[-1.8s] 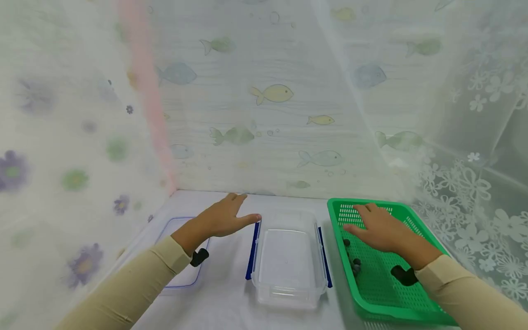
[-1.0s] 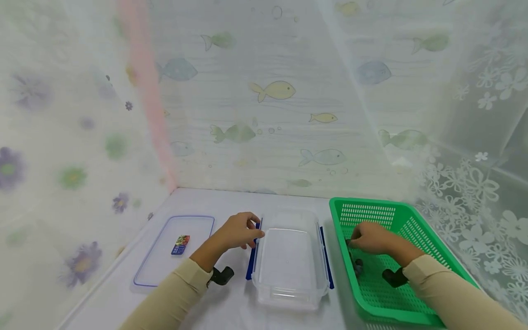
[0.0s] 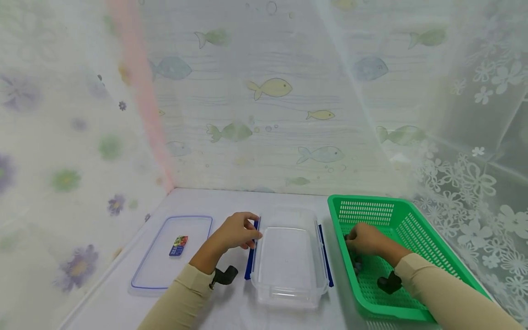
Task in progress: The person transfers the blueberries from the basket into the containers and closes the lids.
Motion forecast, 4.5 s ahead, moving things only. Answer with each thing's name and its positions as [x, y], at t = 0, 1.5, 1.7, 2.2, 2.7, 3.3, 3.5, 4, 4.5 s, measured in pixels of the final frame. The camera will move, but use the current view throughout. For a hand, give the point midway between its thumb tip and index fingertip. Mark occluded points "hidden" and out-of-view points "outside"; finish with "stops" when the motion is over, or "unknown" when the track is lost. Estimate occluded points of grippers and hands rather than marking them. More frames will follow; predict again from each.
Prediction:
blueberry: hidden [347, 223] [344, 220] [327, 217] [309, 222] [304, 224] [301, 234] [273, 246] [273, 246]
right hand: [348, 244] [347, 227] [344, 224] [327, 219] [310, 224] [306, 225] [307, 224] [312, 221] [330, 222]

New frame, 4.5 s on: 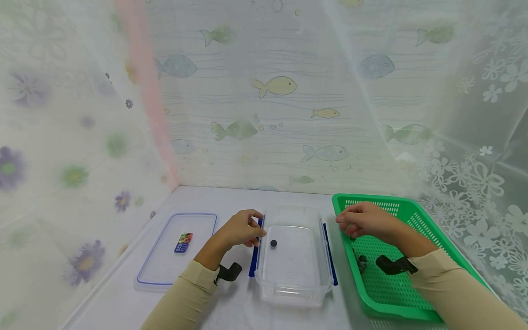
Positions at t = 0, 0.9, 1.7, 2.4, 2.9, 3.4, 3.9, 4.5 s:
blueberry: [362, 258] [362, 258] [362, 258] [363, 259] [363, 259] [363, 256] [362, 245] [361, 230]
right hand: [335, 220] [353, 232] [356, 245] [359, 253] [361, 255] [362, 254] [361, 243] [358, 229]

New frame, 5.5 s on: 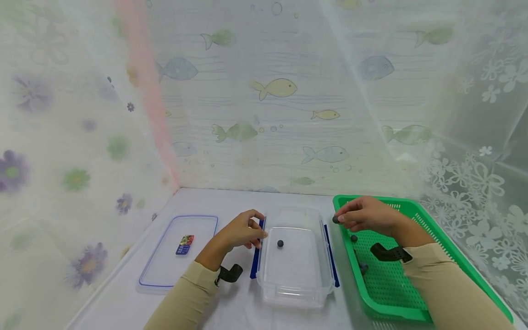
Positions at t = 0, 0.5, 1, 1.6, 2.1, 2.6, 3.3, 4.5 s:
blueberry: [336, 220] [326, 222] [321, 226] [321, 226] [267, 280] stops
right hand: [335, 219] [327, 221] [320, 225] [321, 225] [321, 226] [330, 220] [341, 217] [351, 221]

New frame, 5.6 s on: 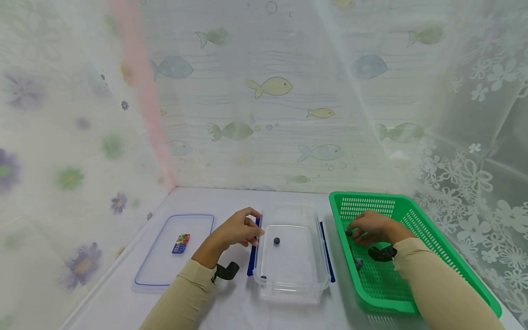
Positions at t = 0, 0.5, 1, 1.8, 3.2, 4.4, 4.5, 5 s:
blueberry: [349, 233] [351, 226] [354, 217] [346, 212] [309, 221] [284, 262] stops
right hand: [346, 229] [347, 226] [350, 216] [343, 210] [308, 219] [305, 224] [306, 224] [315, 223]

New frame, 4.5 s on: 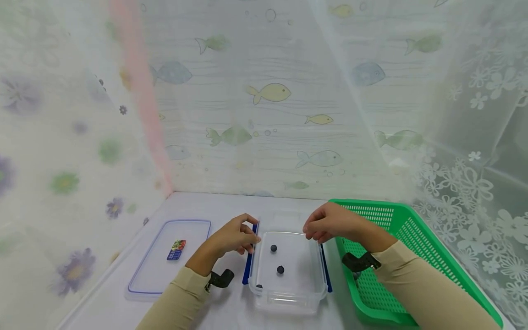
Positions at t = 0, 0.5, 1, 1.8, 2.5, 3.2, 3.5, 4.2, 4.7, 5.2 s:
right hand: [304, 231] [312, 230] [329, 228] [344, 236] [344, 247] [345, 252] [345, 252] [349, 247] [352, 229] [344, 224]

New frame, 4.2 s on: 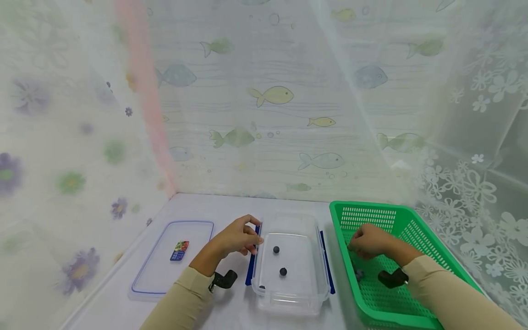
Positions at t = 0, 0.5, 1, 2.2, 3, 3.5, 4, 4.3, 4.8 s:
blueberry: hidden [356, 231] [347, 227] [318, 229] [312, 234] [308, 237] [290, 270] stops
right hand: [352, 248] [354, 231] [346, 226] [318, 228] [311, 232] [310, 232] [312, 231] [316, 232] [328, 232]

